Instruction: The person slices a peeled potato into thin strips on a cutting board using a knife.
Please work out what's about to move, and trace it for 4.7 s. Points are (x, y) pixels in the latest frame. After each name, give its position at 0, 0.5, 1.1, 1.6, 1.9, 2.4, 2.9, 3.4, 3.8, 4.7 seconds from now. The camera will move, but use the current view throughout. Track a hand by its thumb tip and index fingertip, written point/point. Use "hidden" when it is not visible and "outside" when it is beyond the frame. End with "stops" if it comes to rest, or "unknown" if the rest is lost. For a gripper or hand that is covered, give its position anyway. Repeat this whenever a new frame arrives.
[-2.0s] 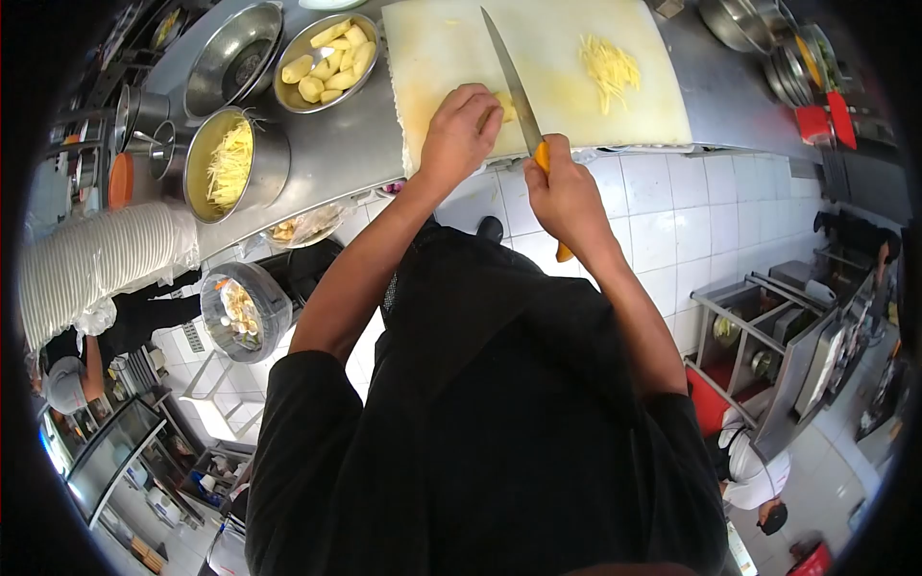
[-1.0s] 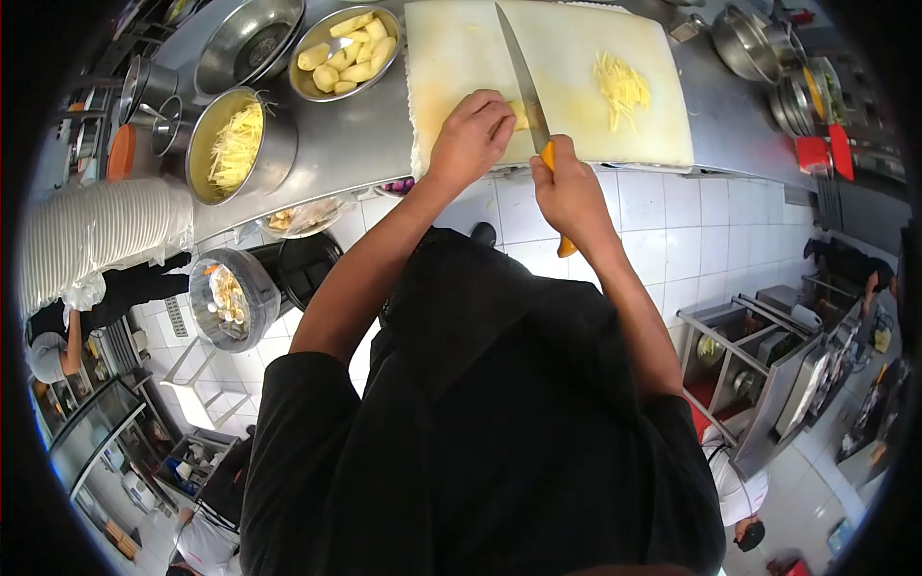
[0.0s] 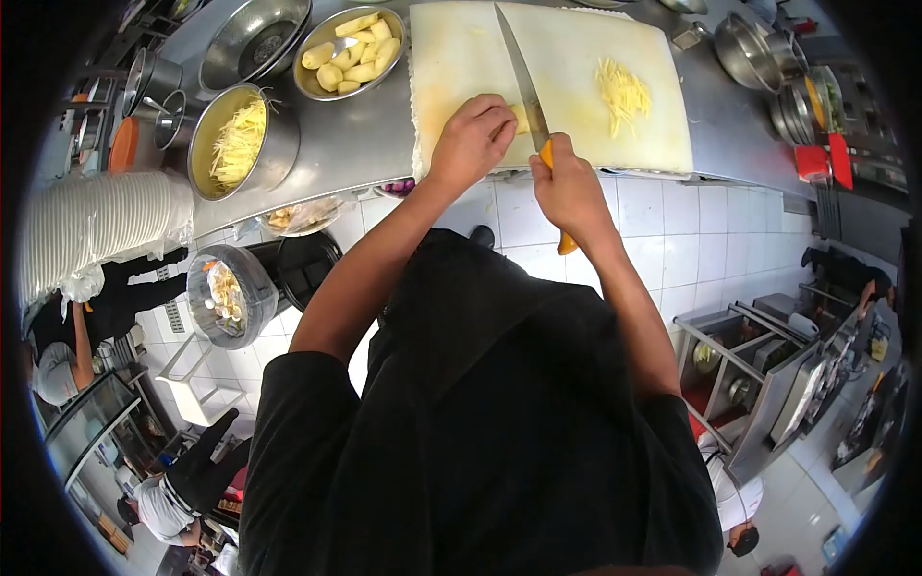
right hand: (537, 160)/(554, 158) (527, 142)/(544, 141) (538, 163)/(555, 161) (533, 150)/(551, 150) (539, 160)/(555, 160) (528, 146)/(543, 143) (538, 160)/(556, 159) (531, 149)/(545, 145) (538, 161)/(556, 158) (537, 162)/(556, 161)

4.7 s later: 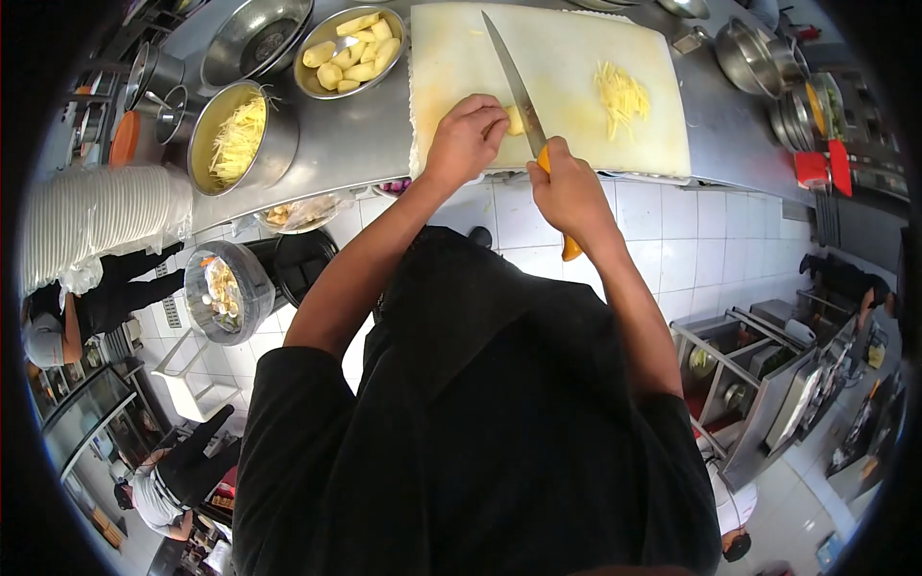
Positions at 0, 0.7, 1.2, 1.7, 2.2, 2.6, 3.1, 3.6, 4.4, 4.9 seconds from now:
right hand: (534, 164)/(553, 163) (530, 154)/(548, 152) (533, 165)/(553, 162) (524, 156)/(540, 153) (532, 163)/(553, 162) (522, 150)/(537, 145) (540, 172)/(558, 170) (522, 151)/(537, 145) (531, 161)/(550, 157) (536, 161)/(553, 159)

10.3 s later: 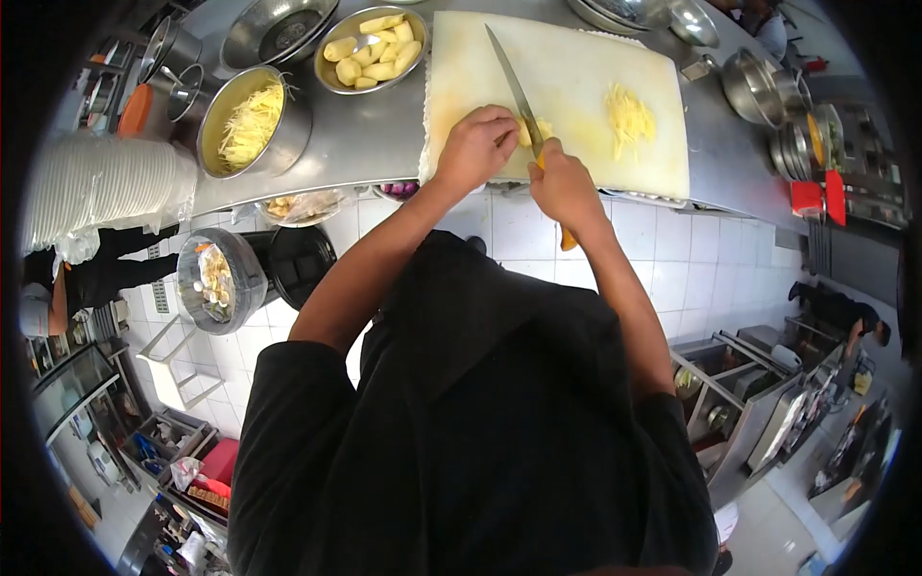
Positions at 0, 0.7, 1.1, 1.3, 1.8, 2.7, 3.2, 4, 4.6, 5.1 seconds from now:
long knife with orange handle: (532, 125) (538, 136) (538, 134) (537, 135) (532, 123) (587, 149) (552, 153) (544, 156) (533, 127) (538, 141)
left hand: (514, 132)/(515, 127) (515, 133)/(517, 128) (515, 133)/(517, 127) (516, 133)/(517, 127) (516, 132)/(515, 125) (538, 129)/(536, 123) (508, 126)/(505, 122) (514, 129)/(513, 123) stops
right hand: (535, 165)/(548, 160) (541, 180)/(558, 176) (543, 180)/(559, 175) (542, 181)/(558, 175) (535, 164)/(549, 160) (579, 189)/(594, 190) (552, 198)/(569, 198) (547, 197)/(565, 199) (537, 160)/(550, 160) (541, 182)/(558, 183)

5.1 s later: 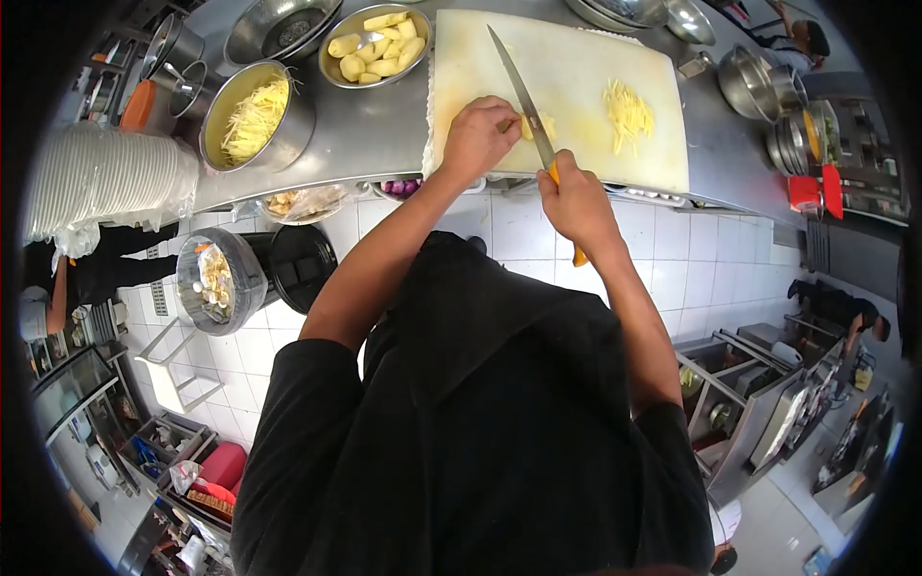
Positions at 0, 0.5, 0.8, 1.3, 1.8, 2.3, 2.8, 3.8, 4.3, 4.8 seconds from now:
long knife with orange handle: (540, 134) (538, 130) (535, 120) (534, 125) (534, 124) (538, 115) (532, 121) stops
right hand: (544, 174)/(560, 175) (543, 169)/(556, 169) (538, 153)/(551, 152) (539, 164)/(555, 162) (541, 164)/(554, 160) (542, 154)/(556, 152) (539, 161)/(553, 158) (537, 158)/(550, 154) (533, 150)/(547, 146) (539, 159)/(552, 155)

